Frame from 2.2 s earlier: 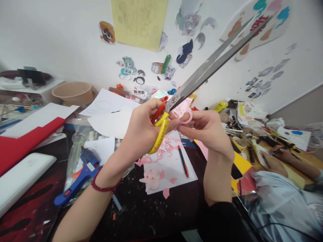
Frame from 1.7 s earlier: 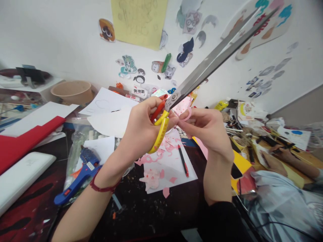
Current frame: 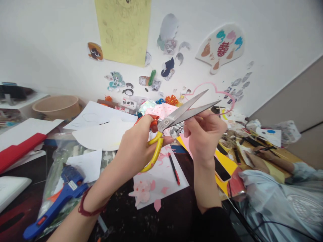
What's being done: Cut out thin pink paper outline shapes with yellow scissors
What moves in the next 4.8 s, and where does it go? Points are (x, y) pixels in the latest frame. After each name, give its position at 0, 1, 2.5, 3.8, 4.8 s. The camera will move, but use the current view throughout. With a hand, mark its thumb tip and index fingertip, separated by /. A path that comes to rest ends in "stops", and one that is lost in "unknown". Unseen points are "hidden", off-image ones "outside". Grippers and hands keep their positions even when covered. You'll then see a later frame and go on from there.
large scissors with yellow and red handles: (164, 124) (164, 125) (151, 115) (147, 126) (153, 129)
thin pink paper outline: (210, 100) (211, 100) (164, 123) (189, 97) (177, 106)
left hand: (166, 136)/(154, 130) (169, 136)/(152, 137) (165, 132)/(151, 131) (152, 140)/(133, 131) (160, 144)/(140, 135)
right hand: (185, 115)/(190, 118) (186, 114)/(188, 118) (162, 137)/(164, 134) (188, 116)/(191, 116) (178, 126)/(180, 124)

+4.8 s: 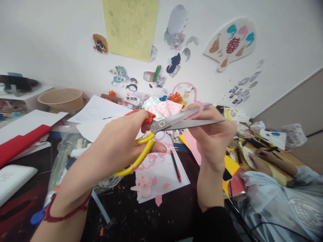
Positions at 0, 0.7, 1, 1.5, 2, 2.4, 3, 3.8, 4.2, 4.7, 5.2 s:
thin pink paper outline: (187, 101) (180, 104) (181, 103) (184, 102) (182, 101) (183, 100) (188, 97) (188, 96) (189, 94) (186, 95) (187, 97)
right hand: (186, 123)/(189, 120) (184, 124)/(188, 120) (185, 124)/(189, 119) (186, 124)/(191, 118) (187, 122)/(192, 117) (188, 120)/(191, 119) (190, 120)/(193, 118) (190, 118)/(193, 118) (192, 116)/(194, 120) (190, 116)/(192, 114) (193, 116)/(196, 117)

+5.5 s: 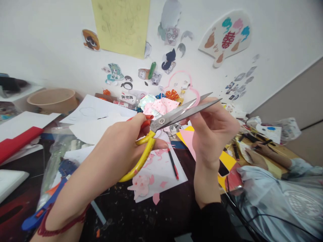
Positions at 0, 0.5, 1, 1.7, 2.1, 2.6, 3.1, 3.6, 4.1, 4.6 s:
thin pink paper outline: (182, 91) (184, 89) (188, 88) (176, 93) (171, 94) (174, 92) (174, 90) (177, 92) (185, 90) (186, 90)
left hand: (157, 137)/(141, 138) (158, 139)/(140, 138) (159, 139)/(141, 138) (157, 139)/(145, 132) (160, 140)/(147, 133) (161, 139)/(146, 135) (161, 138)/(146, 135) (167, 136)/(145, 134) (166, 136)/(147, 136) (164, 137)/(147, 140)

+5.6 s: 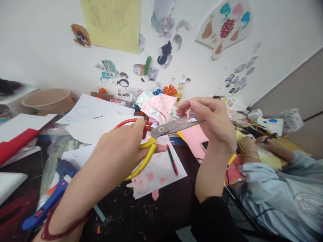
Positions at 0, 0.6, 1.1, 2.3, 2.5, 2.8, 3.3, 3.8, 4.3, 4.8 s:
large scissors with yellow and red handles: (158, 131) (157, 130) (157, 130) (156, 130) (156, 130) (156, 129) (156, 129) (156, 129) (154, 121) (154, 121)
thin pink paper outline: (184, 110) (184, 109) (185, 110) (186, 107) (186, 107) (189, 106) (190, 105) (193, 105) (185, 104) (187, 102)
left hand: (158, 143)/(142, 138) (156, 142)/(140, 139) (155, 141)/(140, 139) (153, 141)/(139, 140) (153, 141)/(139, 140) (153, 141)/(140, 141) (152, 141)/(140, 141) (156, 140)/(140, 141) (161, 131)/(142, 138) unknown
right hand: (189, 103)/(182, 110) (191, 106)/(188, 111) (191, 106)/(189, 111) (192, 106)/(190, 109) (193, 105)/(191, 109) (196, 105)/(191, 107) (195, 106)/(193, 107) (200, 101)/(195, 101) (189, 105)/(189, 104) (186, 103)/(188, 103)

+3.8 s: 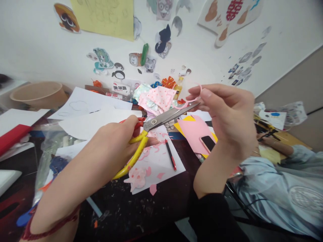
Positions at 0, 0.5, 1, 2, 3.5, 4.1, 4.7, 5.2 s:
large scissors with yellow and red handles: (151, 124) (147, 115) (147, 115) (147, 114) (151, 115) (150, 112) (151, 112) (146, 112)
thin pink paper outline: (192, 95) (182, 94) (184, 92) (186, 86) (194, 78) (185, 77) (184, 80) (197, 48)
left hand: (150, 136)/(133, 137) (155, 126)/(134, 134) unknown
right hand: (200, 91)/(194, 91) (186, 96)/(186, 94) (184, 93)/(185, 93) (186, 96)/(187, 92) (191, 89)/(190, 95) (180, 93)/(183, 95) (183, 90)/(184, 93) (194, 85)/(192, 87)

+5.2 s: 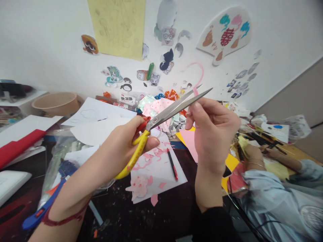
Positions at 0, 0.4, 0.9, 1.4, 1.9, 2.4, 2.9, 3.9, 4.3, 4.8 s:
large scissors with yellow and red handles: (153, 122) (140, 109) (115, 84) (119, 88) (125, 90) (125, 87) (162, 126) (162, 123) (162, 121) (161, 120)
thin pink paper outline: (194, 78) (183, 94) (151, 117) (149, 116) (151, 118) (177, 98) (234, 87) (207, 97) (189, 101) (184, 102)
right hand: (192, 103)/(191, 105) (186, 107)/(185, 108) (159, 125)/(160, 123) (157, 127)/(157, 124) (158, 128)/(160, 128) (179, 108)/(181, 108) (225, 99)/(222, 101) (201, 106)/(203, 109) (187, 110)/(187, 114) (183, 111)/(184, 115)

